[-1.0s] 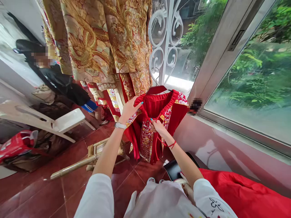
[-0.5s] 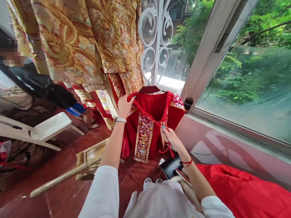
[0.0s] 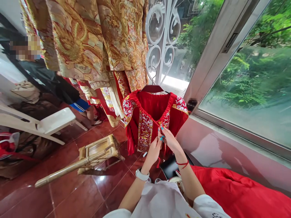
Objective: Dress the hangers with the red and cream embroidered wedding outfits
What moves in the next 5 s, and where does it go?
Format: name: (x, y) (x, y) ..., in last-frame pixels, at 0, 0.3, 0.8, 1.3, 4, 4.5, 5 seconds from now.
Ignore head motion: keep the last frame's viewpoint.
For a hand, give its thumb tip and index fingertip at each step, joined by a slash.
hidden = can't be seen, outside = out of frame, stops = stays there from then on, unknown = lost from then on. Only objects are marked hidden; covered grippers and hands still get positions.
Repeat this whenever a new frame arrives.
left hand: (163, 137)/(164, 141) (159, 145)/(161, 149) (152, 159)/(155, 156) (154, 161)/(157, 168) unknown
right hand: (160, 128)/(159, 132) (156, 115)/(156, 122) (160, 109)/(160, 115) (150, 108)/(151, 110) (183, 97)/(175, 93) (177, 103)/(174, 95) (180, 105)/(176, 101)

